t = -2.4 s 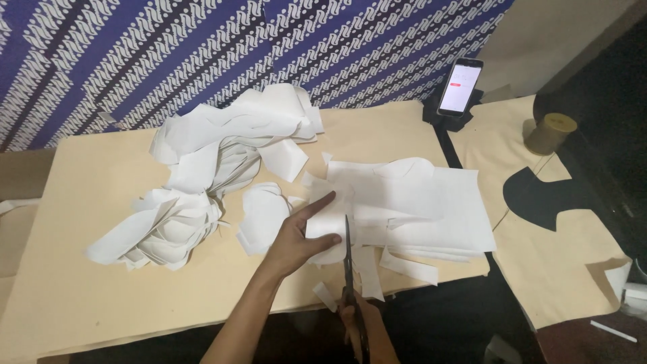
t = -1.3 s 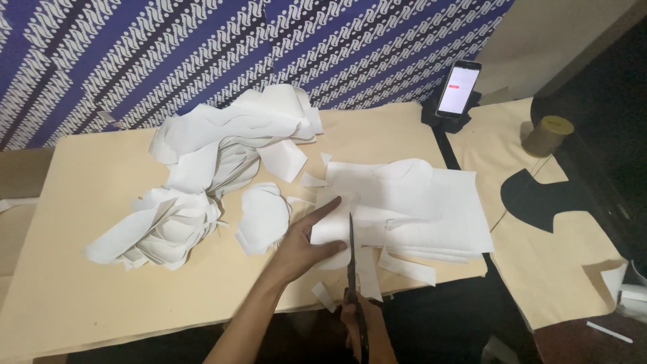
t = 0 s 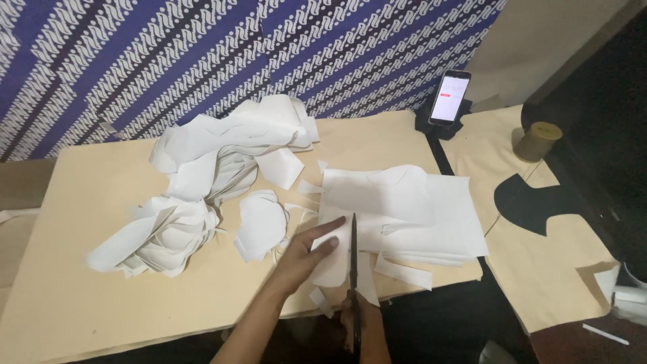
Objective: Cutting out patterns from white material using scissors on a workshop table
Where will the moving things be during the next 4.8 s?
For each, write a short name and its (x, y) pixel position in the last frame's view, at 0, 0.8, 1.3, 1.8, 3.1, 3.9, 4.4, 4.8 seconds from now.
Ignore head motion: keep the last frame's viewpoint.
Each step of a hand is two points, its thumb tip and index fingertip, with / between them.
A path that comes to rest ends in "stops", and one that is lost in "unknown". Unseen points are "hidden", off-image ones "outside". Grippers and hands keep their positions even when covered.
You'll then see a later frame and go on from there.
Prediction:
large black scissors: (354, 277) (348, 284) (346, 284) (346, 285) (383, 284) (394, 273) (399, 284) (406, 284)
small white pattern piece: (332, 255) (306, 259) (312, 249) (314, 251) (247, 203) (256, 225) stops
white material sheet: (369, 196) (369, 196) (369, 196) (369, 196) (369, 196) (369, 196) (377, 191) (345, 143)
left hand: (338, 240)/(344, 217) (329, 243)/(303, 250) (329, 240)/(325, 239) (336, 243)/(317, 253) (249, 205)/(242, 201) (298, 213)/(288, 202) (372, 207)/(367, 179) (355, 172)/(358, 165)
right hand: (346, 327)/(346, 319) (346, 313)/(343, 311) (350, 319)/(336, 325) (346, 310)/(342, 305) (375, 326)/(380, 332) (380, 291)/(387, 290) (386, 306)/(393, 307) (398, 315)/(399, 313)

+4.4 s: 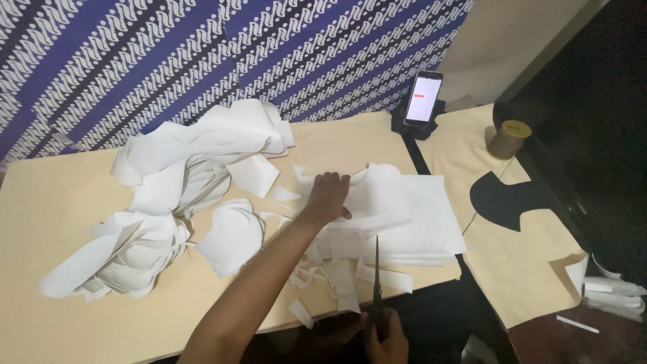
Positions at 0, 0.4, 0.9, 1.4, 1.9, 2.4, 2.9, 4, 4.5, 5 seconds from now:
large black scissors: (377, 291) (386, 289) (401, 278) (394, 272) (326, 300) (321, 297) (323, 296) (323, 293) (319, 293) (334, 278)
white material sheet: (352, 198) (313, 154) (325, 258) (305, 235) (305, 242) (298, 254) (297, 257) (296, 261) (289, 264) (275, 282)
left hand: (350, 214)/(343, 186) (328, 181)/(331, 174) (319, 282)/(296, 261) (289, 251)/(279, 234) (292, 259)/(284, 237) (289, 274)/(279, 250) (290, 278)/(281, 249) (289, 285)/(282, 258) (287, 286)/(281, 258) (267, 294)/(269, 262)
right hand: (365, 315)/(373, 315) (380, 321)/(380, 319) (362, 273)/(372, 267) (383, 280)/(374, 282) (326, 311)/(320, 319) (321, 308)/(311, 327) (340, 359)/outside (344, 345)/outside (320, 309)/(327, 336) (333, 288)/(321, 304)

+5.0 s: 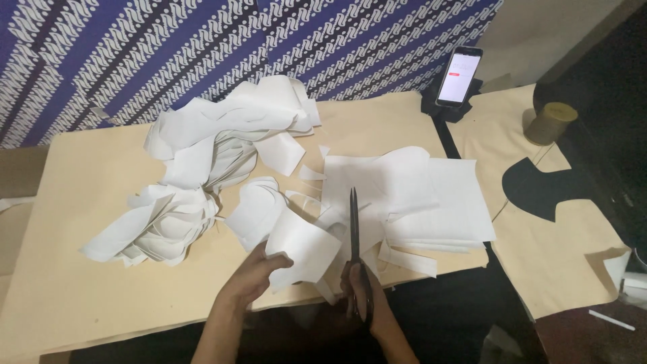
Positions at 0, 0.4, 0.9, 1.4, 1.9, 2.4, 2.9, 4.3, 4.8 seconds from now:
large black scissors: (355, 253) (357, 244) (331, 256) (353, 243) (350, 233) (334, 277) (335, 268) (344, 263) (345, 265)
white material sheet: (301, 249) (286, 225) (282, 225) (296, 260) (305, 231) (278, 200) (289, 210) (304, 223) (303, 225)
left hand: (292, 261)/(294, 233) (281, 235)/(277, 226) (276, 237)/(275, 229) (280, 253)/(287, 248) (319, 250)/(317, 230) (303, 225)/(291, 200) (318, 237)/(310, 214) (333, 252)/(322, 223) (332, 254)/(319, 222)
right hand: (354, 261)/(342, 277) (360, 252)/(337, 269) (345, 265)/(314, 286) (322, 267)/(333, 270) (326, 257)/(340, 260) (330, 309)/(324, 298) (328, 295)/(323, 283) (372, 290)/(345, 284) (336, 327)/(343, 304)

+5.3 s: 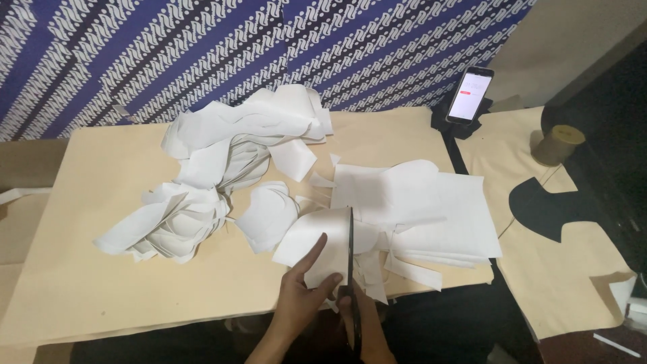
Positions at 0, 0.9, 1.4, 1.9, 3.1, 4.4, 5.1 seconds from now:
white material sheet: (315, 246) (317, 248) (308, 237) (297, 236) (304, 221) (310, 226) (318, 219)
left hand: (340, 276)/(325, 234) (325, 268)/(318, 236) (309, 253)/(274, 210) (327, 241)/(306, 227) (322, 242)/(302, 218) (326, 243)/(311, 219) (336, 242)/(330, 223)
right hand: (339, 291)/(338, 290) (348, 288)/(345, 291) (351, 289)/(350, 300) (341, 300)/(340, 312) (339, 302)/(342, 316) (335, 303)/(342, 317) (332, 325)/(338, 309)

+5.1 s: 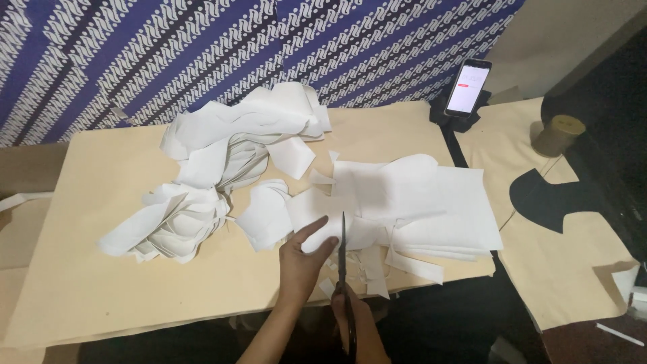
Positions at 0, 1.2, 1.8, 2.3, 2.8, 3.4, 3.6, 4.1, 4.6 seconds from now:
large black scissors: (342, 270) (341, 279) (345, 271) (349, 270) (354, 266) (395, 266) (397, 264) (397, 258) (400, 247)
white material sheet: (317, 216) (323, 218) (327, 234) (330, 239) (329, 234) (258, 207) stops
white material piece: (364, 232) (364, 232) (364, 232) (364, 232) (364, 232) (364, 232) (354, 226) (339, 197) (354, 199)
left hand: (336, 239)/(329, 220) (329, 234)/(324, 202) (337, 242)/(334, 210) (343, 245)/(340, 210) (337, 237)/(336, 206) (318, 219)/(316, 200) (332, 228)/(327, 202) (315, 191)/(318, 193) (301, 194)/(297, 216)
right hand: (334, 321)/(340, 306) (339, 308)/(347, 321) (338, 292)/(336, 304) (353, 303)/(348, 322) (350, 297)/(361, 318) (390, 284)/(379, 289) (381, 282)/(380, 288) (381, 281)/(381, 279) (386, 266)/(382, 264)

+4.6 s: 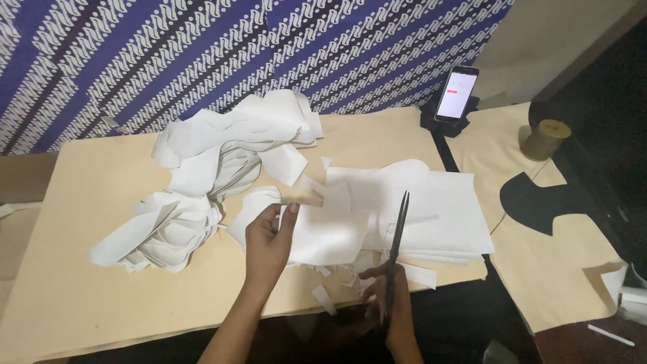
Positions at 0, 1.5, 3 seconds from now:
large black scissors: (393, 255) (336, 272) (347, 273)
white material piece: (323, 235) (277, 244) (284, 230)
left hand: (293, 205)/(290, 227) (325, 244)/(312, 226) (320, 234)/(317, 236)
right hand: (379, 274)/(375, 272) (328, 294)/(331, 288) (335, 317)/(339, 311)

